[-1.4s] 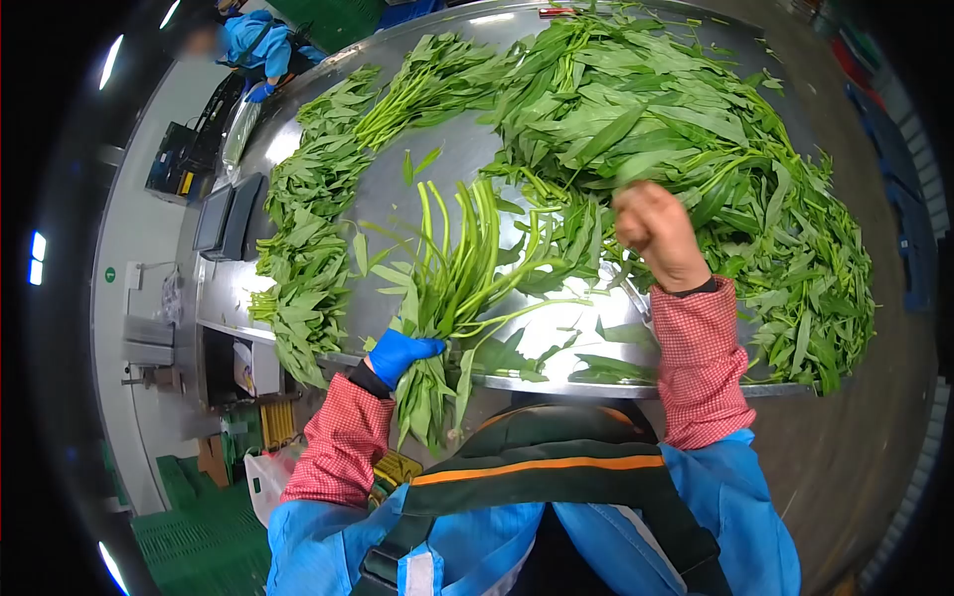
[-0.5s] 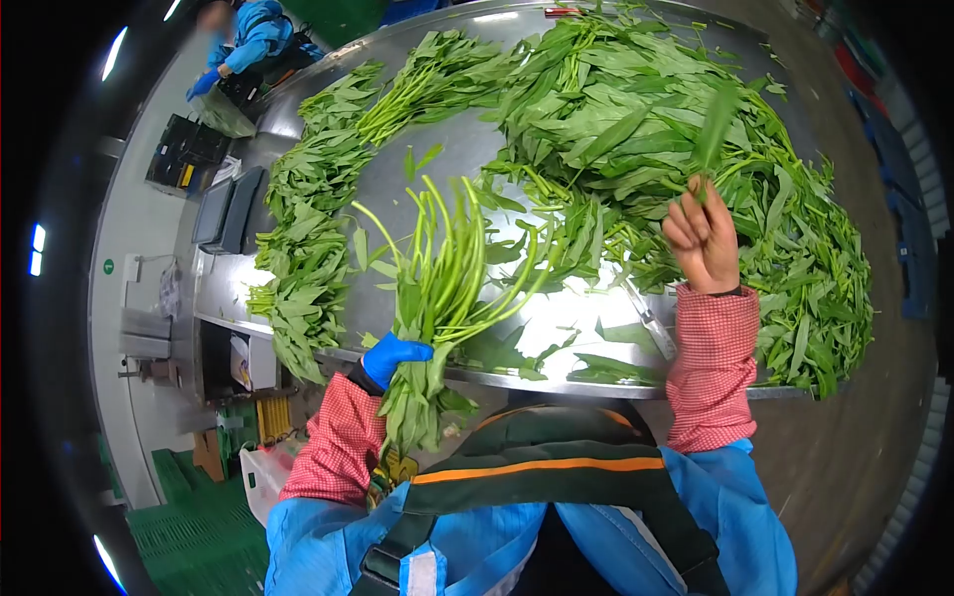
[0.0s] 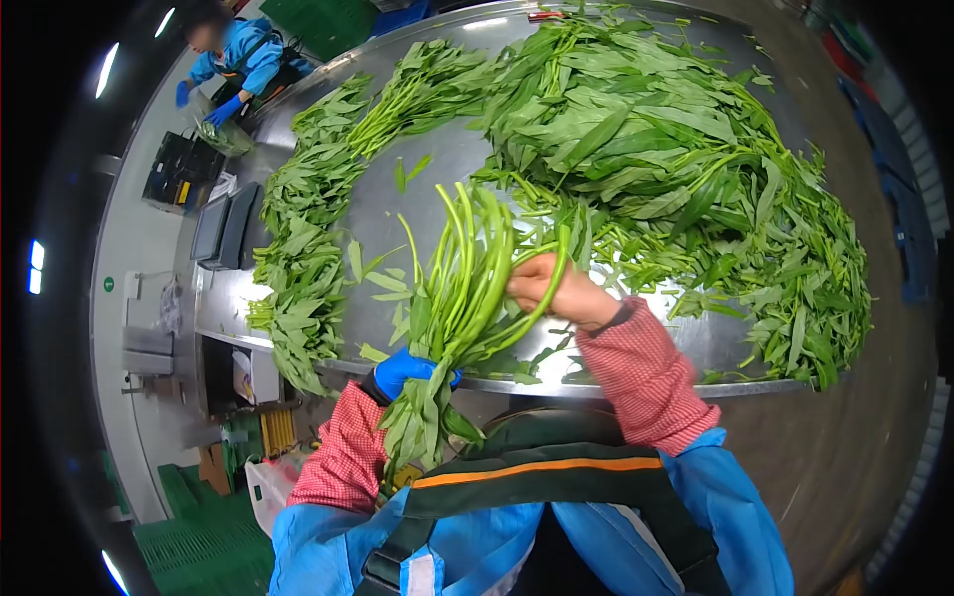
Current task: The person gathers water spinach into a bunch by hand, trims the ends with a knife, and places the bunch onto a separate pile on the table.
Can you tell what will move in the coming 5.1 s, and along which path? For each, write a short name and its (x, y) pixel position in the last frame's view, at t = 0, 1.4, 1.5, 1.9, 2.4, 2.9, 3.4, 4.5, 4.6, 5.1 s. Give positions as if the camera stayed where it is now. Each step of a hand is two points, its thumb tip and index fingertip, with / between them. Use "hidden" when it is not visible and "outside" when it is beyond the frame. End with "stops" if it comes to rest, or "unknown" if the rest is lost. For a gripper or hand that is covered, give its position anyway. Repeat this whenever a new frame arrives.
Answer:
bunch of water spinach: (450, 320) (494, 320) (508, 324) (514, 283) (452, 283) (474, 285) (480, 297) (461, 297) stops
left hand: (432, 372)/(455, 351) (491, 368)/(501, 331) (505, 374)/(512, 340) (498, 358)/(469, 292) (419, 313)/(455, 317) (494, 375)/(500, 337) (498, 380)/(506, 368) (492, 364)/(507, 346) (492, 363)/(505, 342) (485, 369)/(504, 346)
right hand: (510, 282)/(509, 286) (564, 266)/(514, 249) (563, 261)/(513, 232) (522, 216)/(508, 176) (441, 355)/(423, 348) (488, 348)/(501, 350) (500, 359)/(507, 365) (491, 340)/(501, 332) (473, 341)/(480, 328) (474, 328)/(483, 310)

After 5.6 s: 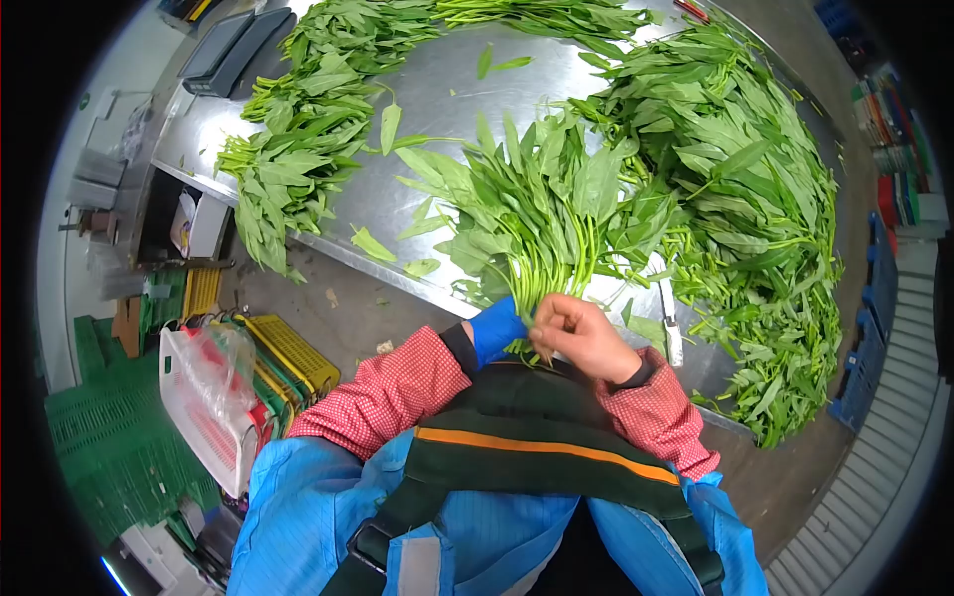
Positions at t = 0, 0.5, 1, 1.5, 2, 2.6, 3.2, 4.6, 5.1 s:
bunch of water spinach: (537, 228) (539, 226) (537, 223) (539, 225) (556, 152) (502, 182) (552, 140) (522, 14) (522, 14)
left hand: (547, 341)/(559, 323) (558, 326)/(571, 311) (552, 321)/(558, 315) (544, 329)/(548, 325) (499, 279)/(511, 261) (353, 185)/(368, 144) (455, 219)/(471, 211) (477, 232)/(489, 197) (516, 191)/(516, 176)
right hand: (533, 335)/(539, 332) (564, 285)/(579, 278) (581, 250)/(591, 248) (586, 260)/(588, 257) (602, 273)/(597, 276) (616, 278)/(615, 277) (428, 263)/(373, 148) (459, 146)/(466, 110) (749, 212)/(758, 201)

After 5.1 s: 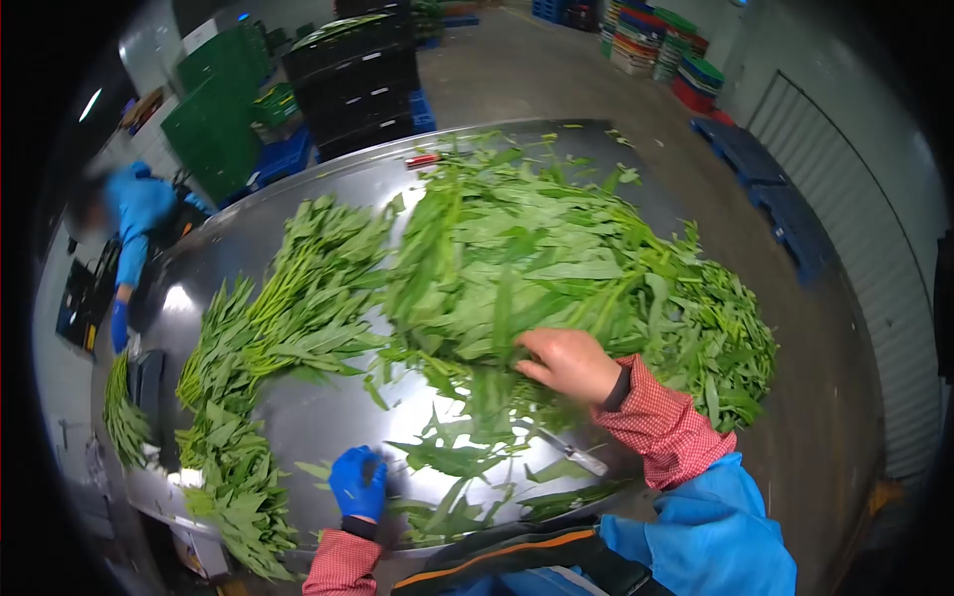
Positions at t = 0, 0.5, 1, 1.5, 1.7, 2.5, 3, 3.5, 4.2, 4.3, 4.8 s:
bunch of water spinach: (429, 246) (429, 246) (415, 237) (372, 250) (360, 256) (348, 279) (310, 424) (419, 399) (476, 427) (473, 425) (499, 436)
metal knife: (568, 450) (568, 450) (568, 450) (568, 450) (568, 450) (568, 450) (568, 450) (568, 450) (591, 444) (594, 432) (543, 437)
left hand: (380, 468)/(372, 459) (472, 237)/(420, 195) (442, 230)/(412, 228) (371, 243)/(373, 242) (357, 256)/(360, 255) (403, 349)/(387, 325) (353, 494)/(331, 440) (423, 436)/(402, 423) (505, 454)/(502, 421) (503, 455)/(499, 424) (527, 477)/(526, 448)
right hand: (522, 368)/(526, 347) (608, 375)/(607, 361) (610, 373)/(606, 363) (604, 375)/(601, 365) (587, 373)/(582, 360) (313, 296)/(316, 243) (308, 475)/(290, 409) (577, 434)/(584, 418) (599, 463)/(600, 448) (599, 466)/(599, 452) (560, 453)/(560, 443)

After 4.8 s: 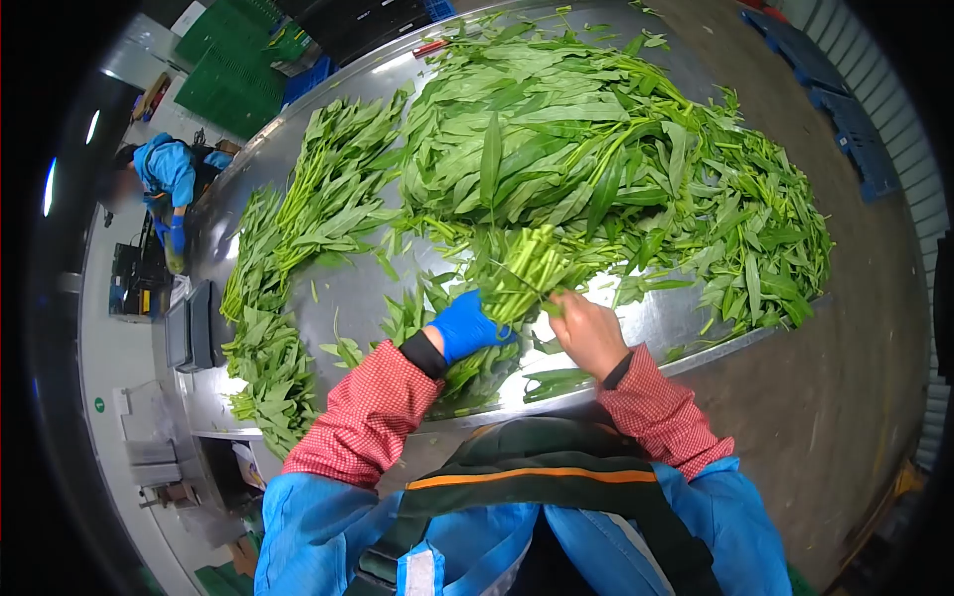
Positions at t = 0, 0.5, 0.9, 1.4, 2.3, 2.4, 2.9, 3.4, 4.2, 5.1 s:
bunch of water spinach: (499, 298) (447, 291) (429, 271) (396, 268) (417, 306) (413, 305) (374, 315) (387, 332) (379, 345) (378, 345)
metal knife: (540, 297) (624, 300) (596, 292) hidden hidden hidden hidden hidden (547, 334) hidden
left hand: (513, 338)/(517, 307) (461, 318)/(467, 293) (429, 263)/(434, 229) (358, 222)/(379, 210) (367, 351)/(342, 299) (366, 352)/(341, 299) (325, 365)/(309, 318) (359, 382)/(336, 342) (349, 383)/(335, 356) (364, 394)/(364, 365)
right hand: (553, 314)/(554, 302) (625, 313)/(626, 308) (591, 310)/(599, 296) (404, 334)/(420, 257) (489, 261)/(477, 265) (487, 265)/(466, 273) (512, 228)/(496, 217) (541, 193)/(538, 197) (500, 228)/(491, 215) (402, 319)/(377, 280)

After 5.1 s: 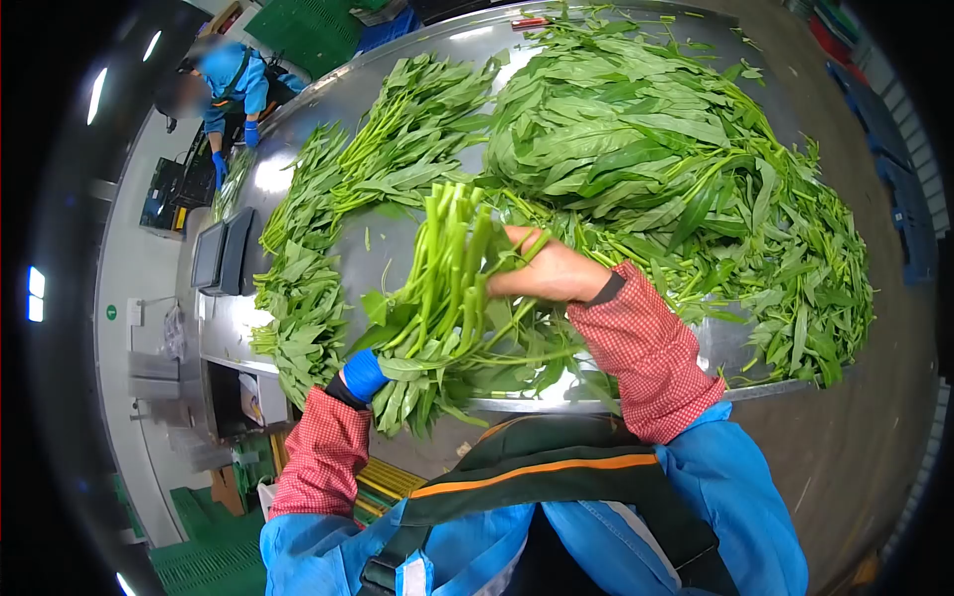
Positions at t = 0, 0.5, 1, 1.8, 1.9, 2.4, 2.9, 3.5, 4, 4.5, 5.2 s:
bunch of water spinach: (435, 310) (388, 324) (407, 324) (428, 327) (438, 322) (450, 299) (449, 301) (446, 307) (428, 312) (448, 312) (453, 301)
left hand: (409, 357)/(415, 327) (387, 377)/(392, 350) (403, 379)/(404, 338) (416, 399)/(422, 346) (422, 397)/(429, 342) (401, 341)/(393, 303) (402, 342)/(396, 305) (391, 334)/(394, 280) (365, 341)/(372, 291) (383, 336)/(396, 293) (406, 331)/(396, 293)
right hand: (485, 291)/(465, 244) (564, 287)/(576, 274) (560, 240)/(552, 247) (481, 316)/(480, 259) (484, 325)/(490, 314) (543, 218)/(540, 208) (540, 226)/(528, 238) (481, 278)/(483, 264) (605, 200)/(599, 202) (541, 232)/(539, 224) (520, 271)/(542, 256)

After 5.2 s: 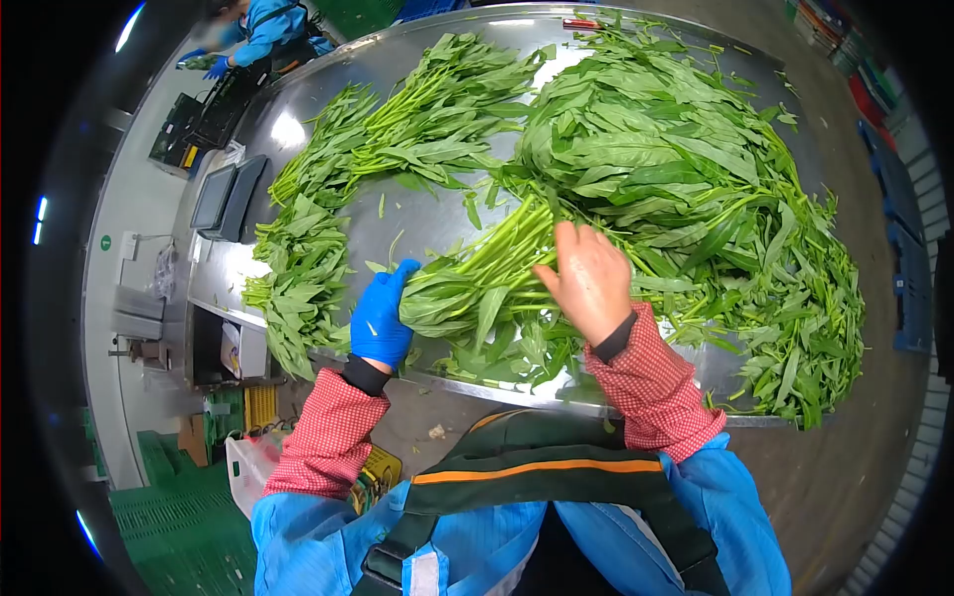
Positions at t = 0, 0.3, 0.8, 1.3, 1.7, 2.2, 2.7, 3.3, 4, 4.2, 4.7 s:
bunch of water spinach: (470, 283) (468, 286) (454, 292) (475, 306) (426, 287) (409, 294) (421, 322) (411, 326) (411, 320) (475, 307) (497, 305)
left hand: (415, 305)/(413, 265) (417, 310)/(415, 273) (419, 325)/(410, 300) (434, 334)/(424, 294) (415, 329)/(408, 300) (416, 346)/(415, 305) (414, 375)/(434, 354) (408, 381)/(422, 358) (415, 376)/(424, 344) (464, 375)/(460, 326) (468, 365)/(451, 302)
right hand: (544, 265)/(570, 254) (541, 268)/(560, 259) (624, 231)/(617, 242) (537, 224)/(546, 227) (623, 244)/(622, 253) (534, 328)/(527, 307) (486, 327)/(472, 242) (537, 281)/(533, 278) (504, 342)/(493, 297) (551, 248)/(504, 217) (496, 236)/(491, 210)

